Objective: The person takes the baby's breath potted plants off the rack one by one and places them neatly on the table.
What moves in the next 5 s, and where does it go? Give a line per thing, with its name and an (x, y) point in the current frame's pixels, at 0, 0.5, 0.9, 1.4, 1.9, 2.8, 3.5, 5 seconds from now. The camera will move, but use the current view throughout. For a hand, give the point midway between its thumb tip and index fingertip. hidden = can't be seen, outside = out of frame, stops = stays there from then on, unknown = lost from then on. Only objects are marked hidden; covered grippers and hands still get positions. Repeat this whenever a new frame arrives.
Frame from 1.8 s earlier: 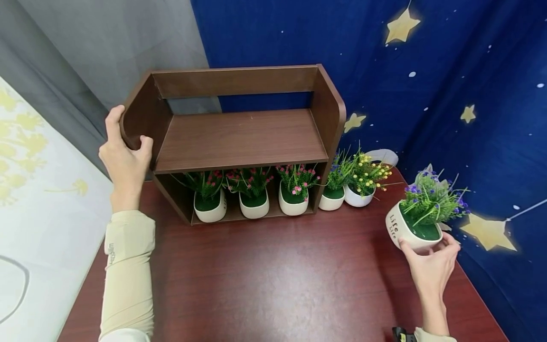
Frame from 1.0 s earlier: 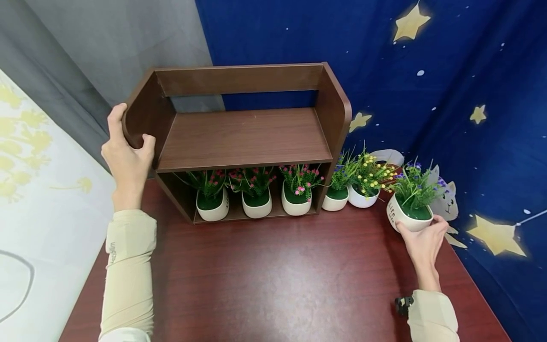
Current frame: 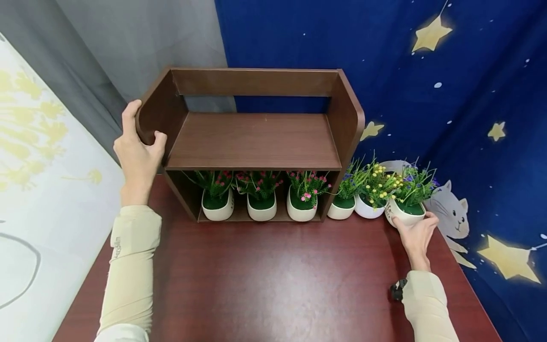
right hand: (407, 216) (406, 215) (406, 211) (406, 220) (360, 237) (304, 221) (301, 208) (298, 212)

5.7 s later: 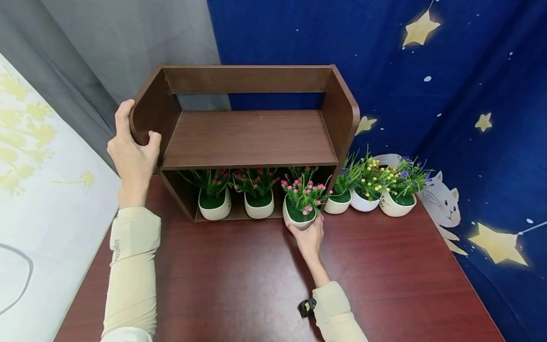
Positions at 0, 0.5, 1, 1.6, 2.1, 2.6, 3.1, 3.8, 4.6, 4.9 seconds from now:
pink-flowered plant in white pot: (301, 204) (303, 209) (304, 212) (306, 215) (308, 217) (316, 222) (330, 227) (355, 226) (375, 227) (383, 227)
right hand: (296, 217) (300, 221) (300, 224) (301, 227) (303, 230) (311, 236) (325, 241) (350, 240) (369, 242) (377, 243)

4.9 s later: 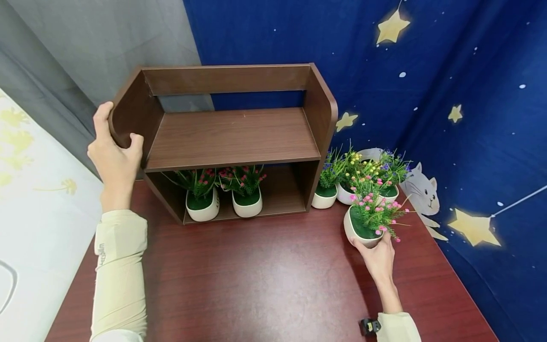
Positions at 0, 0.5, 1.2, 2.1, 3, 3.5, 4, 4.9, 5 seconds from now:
pink-flowered plant in white pot: (368, 219) (378, 217) (396, 217) (403, 216) stops
right hand: (362, 234) (372, 232) (390, 233) (400, 232) (407, 243) (379, 252) (344, 251) (293, 240) (287, 238)

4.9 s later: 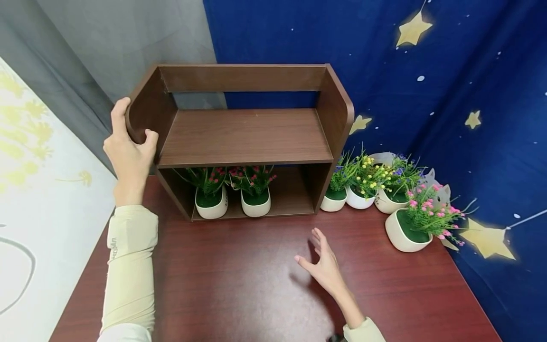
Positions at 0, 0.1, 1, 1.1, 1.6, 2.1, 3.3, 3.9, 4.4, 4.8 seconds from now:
pink-flowered plant in white pot: (255, 193) (255, 193) (255, 193) (255, 193) (255, 193) (255, 192) (265, 211) (281, 221) (302, 233) (319, 238)
right hand: (301, 242) (296, 240) (263, 210) (261, 208) (254, 201) (253, 200) (264, 223) (280, 233) (300, 244) (316, 250)

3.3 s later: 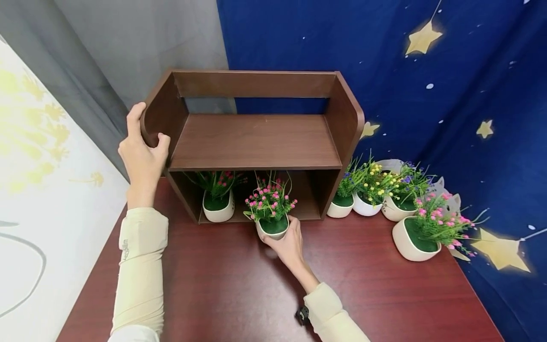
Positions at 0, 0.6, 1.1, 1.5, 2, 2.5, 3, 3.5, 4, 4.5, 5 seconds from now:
pink-flowered plant in white pot: (273, 215) (288, 225) (309, 237) (326, 243) (344, 243) (365, 244) (377, 238) (381, 233) stops
right hand: (270, 226) (286, 237) (306, 249) (323, 255) (341, 256) (363, 257) (376, 250) (381, 245) (383, 242) (388, 249) (381, 266)

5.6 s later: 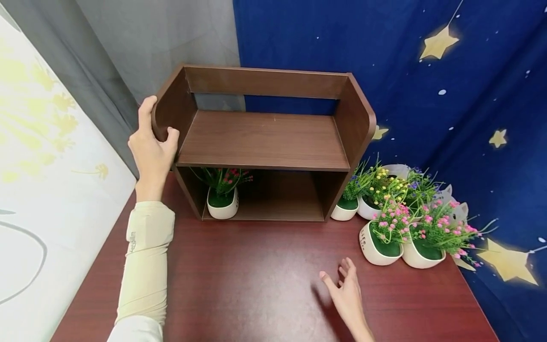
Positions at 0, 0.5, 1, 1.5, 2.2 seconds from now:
right hand: (331, 265) (298, 257) (278, 248) (264, 234) (232, 220)

